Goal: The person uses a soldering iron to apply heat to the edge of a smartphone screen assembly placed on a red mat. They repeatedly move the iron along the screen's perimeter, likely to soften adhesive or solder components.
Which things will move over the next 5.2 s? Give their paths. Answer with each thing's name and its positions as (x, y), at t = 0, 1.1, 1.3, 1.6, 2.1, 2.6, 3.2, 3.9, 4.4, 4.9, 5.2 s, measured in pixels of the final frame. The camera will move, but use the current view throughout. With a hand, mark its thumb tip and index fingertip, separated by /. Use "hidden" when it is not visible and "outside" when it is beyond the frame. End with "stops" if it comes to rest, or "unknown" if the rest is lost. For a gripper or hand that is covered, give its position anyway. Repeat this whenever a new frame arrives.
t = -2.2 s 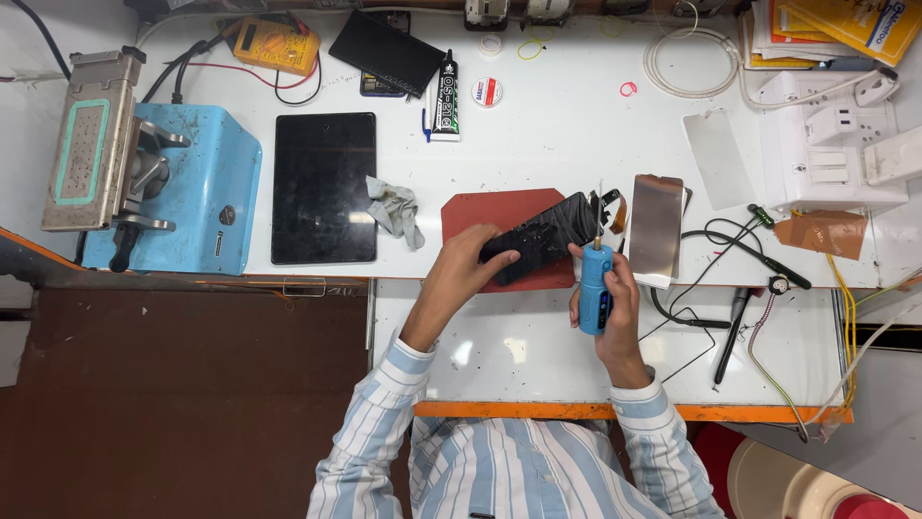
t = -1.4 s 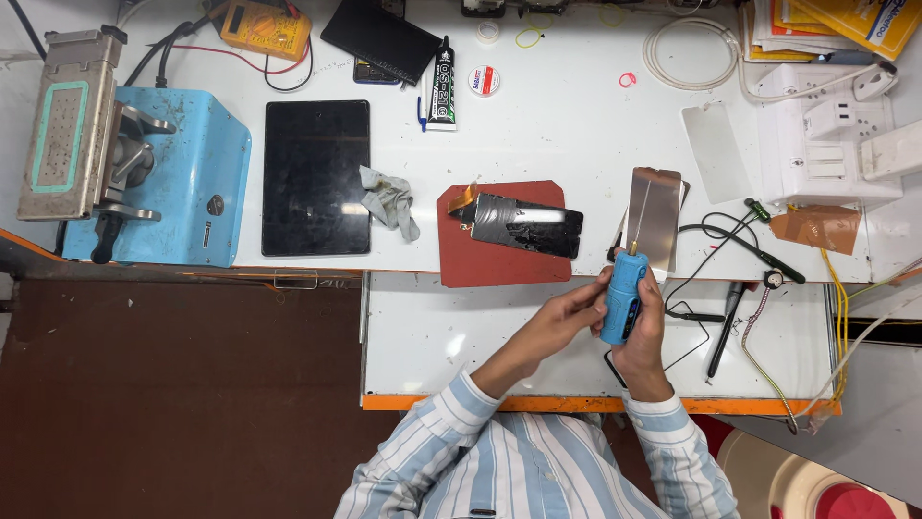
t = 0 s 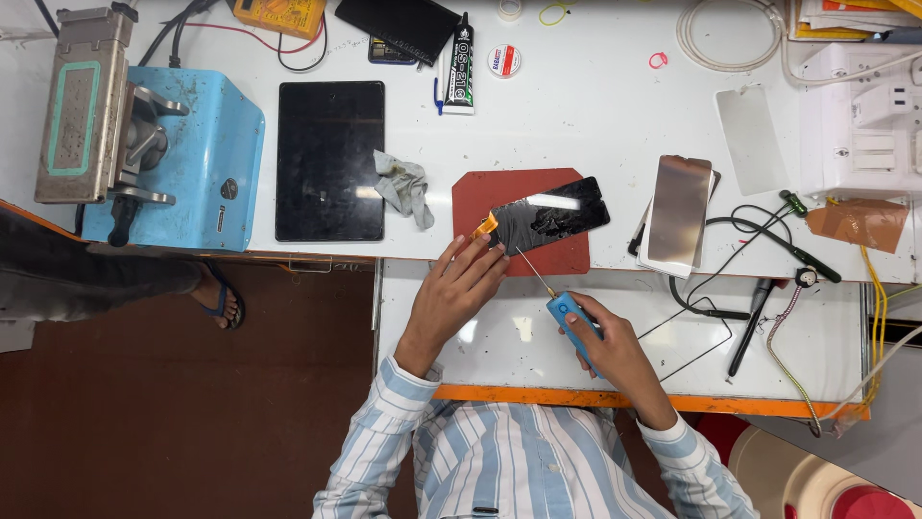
blue handheld tool with metal tip: (572, 321) (566, 330) (566, 331) (562, 335) (559, 343) stops
left hand: (499, 281)/(505, 262) (502, 291)/(515, 266) (502, 293)/(516, 267) (505, 295)/(519, 264) (508, 301)/(521, 262) (512, 304)/(522, 260) (515, 300)/(526, 260) (519, 299)/(529, 258) stops
right hand: (567, 316)/(564, 301) (562, 322)/(556, 308) (561, 323)/(556, 309) (559, 322)/(554, 308) (562, 325)/(546, 316) (556, 327)/(538, 317) stops

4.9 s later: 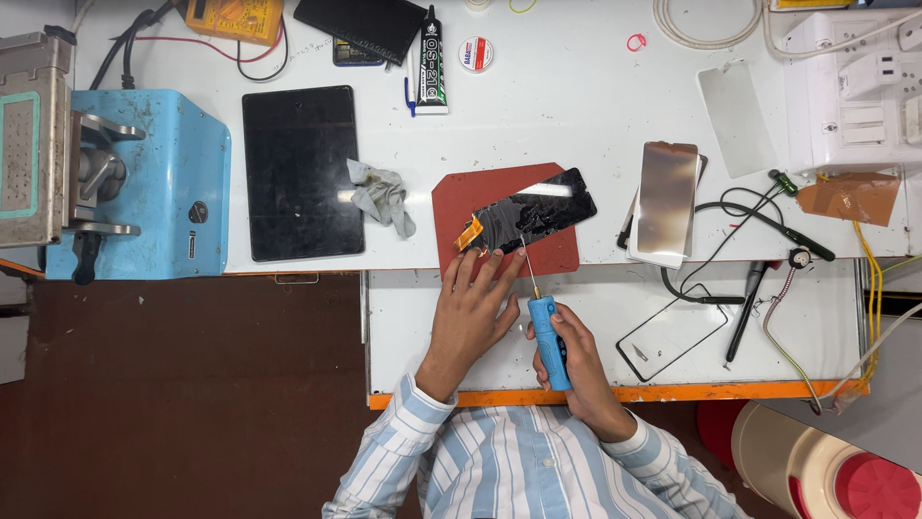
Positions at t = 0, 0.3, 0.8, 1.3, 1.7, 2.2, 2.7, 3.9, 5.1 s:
left hand: (515, 296)/(521, 255) (516, 294)/(524, 252) (509, 295)/(522, 253) (514, 279)/(512, 244) (517, 272)/(514, 247) (523, 263)/(525, 253) (499, 273)/(498, 273) (498, 283)/(502, 260) (513, 292)/(519, 260)
right hand: (554, 316)/(532, 315) (557, 314)/(534, 315) (558, 314)/(534, 315) (564, 307)/(541, 299) (565, 310)/(540, 299) (563, 321)/(538, 302) (558, 345)/(529, 321) (555, 322)/(527, 317) (562, 323)/(530, 316)

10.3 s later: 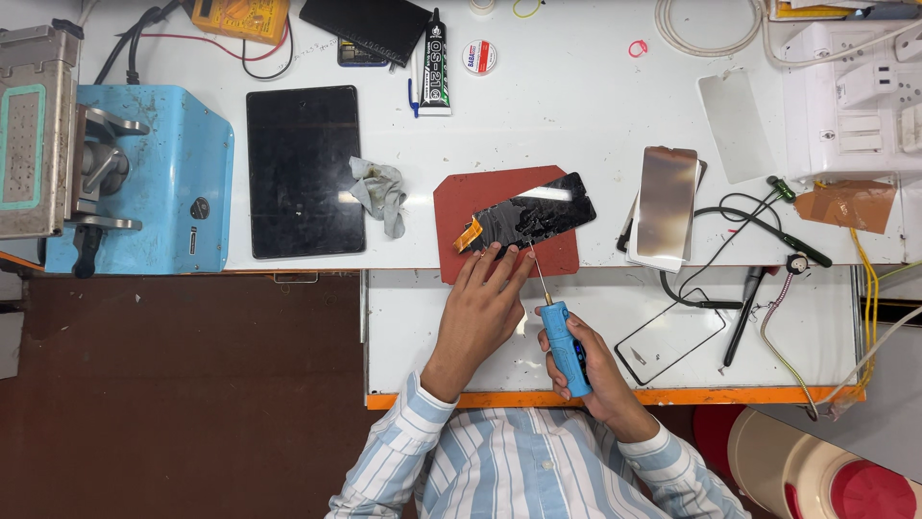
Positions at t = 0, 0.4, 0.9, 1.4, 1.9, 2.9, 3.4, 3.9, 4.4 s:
blue handheld tool with metal tip: (563, 345) (564, 342) (561, 340) (583, 313) (576, 272) (580, 282) (553, 374) (562, 366) (557, 337)
left hand: (518, 299)/(528, 255) (516, 297)/(528, 255) (506, 282)/(508, 255) (529, 277)/(521, 243) (531, 280)/(525, 244) (528, 264)/(526, 234) (505, 312)/(506, 311) (445, 283)/(462, 260) (518, 279)/(523, 249)
right hand: (572, 318)/(537, 314) (571, 315)/(537, 309) (566, 315)/(539, 308) (592, 294)/(566, 273) (585, 253)/(561, 237) (590, 266)/(564, 240) (557, 367)/(531, 348) (568, 351)/(543, 334) (562, 313)/(539, 312)

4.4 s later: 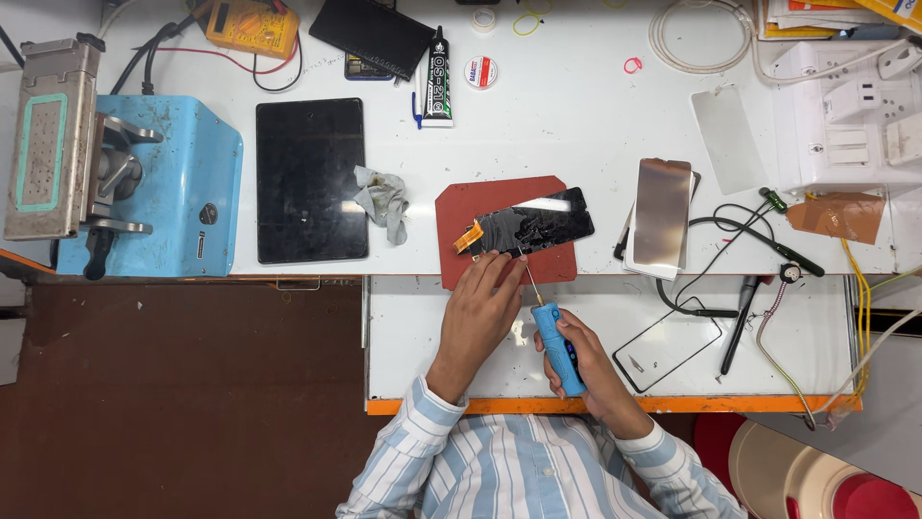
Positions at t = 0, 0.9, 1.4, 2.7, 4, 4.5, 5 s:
blue handheld tool with metal tip: (556, 346) (552, 341) (551, 328) (568, 262) (559, 341) (555, 359) (564, 318)
black phone screen with orange flex cable: (533, 223) (537, 221) (536, 214) (537, 201) (520, 221) stops
left hand: (517, 289)/(522, 259) (528, 288)/(530, 251) (526, 280)/(528, 244) (512, 262)/(516, 236) (512, 278)/(511, 277) (349, 269)/(359, 280) (508, 265)/(508, 239)
right hand: (561, 322)/(538, 321) (560, 316)/(539, 324) (560, 304)/(537, 311) (574, 243)/(549, 224) (567, 331)/(530, 310) (552, 345)/(530, 331) (566, 293)/(544, 294)

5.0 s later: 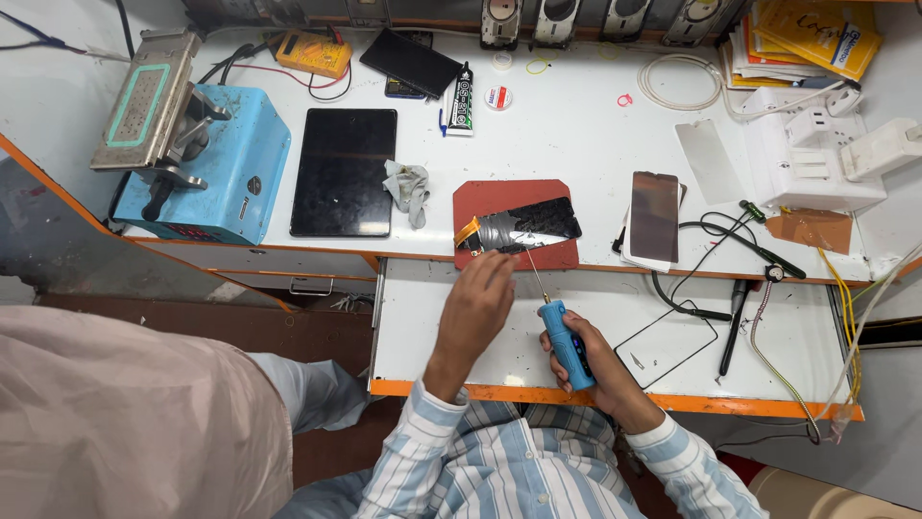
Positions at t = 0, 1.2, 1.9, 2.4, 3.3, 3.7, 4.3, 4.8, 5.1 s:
blue handheld tool with metal tip: (565, 342) (550, 338) (552, 338) (552, 333) (552, 337) stops
right hand: (567, 315)/(546, 320) (558, 314)/(529, 314) (560, 313)/(529, 313) (560, 308)/(529, 309) (559, 311)/(529, 311) (556, 309)/(525, 311) (558, 315)/(526, 316) (554, 315)/(525, 321) (553, 311)/(524, 313)

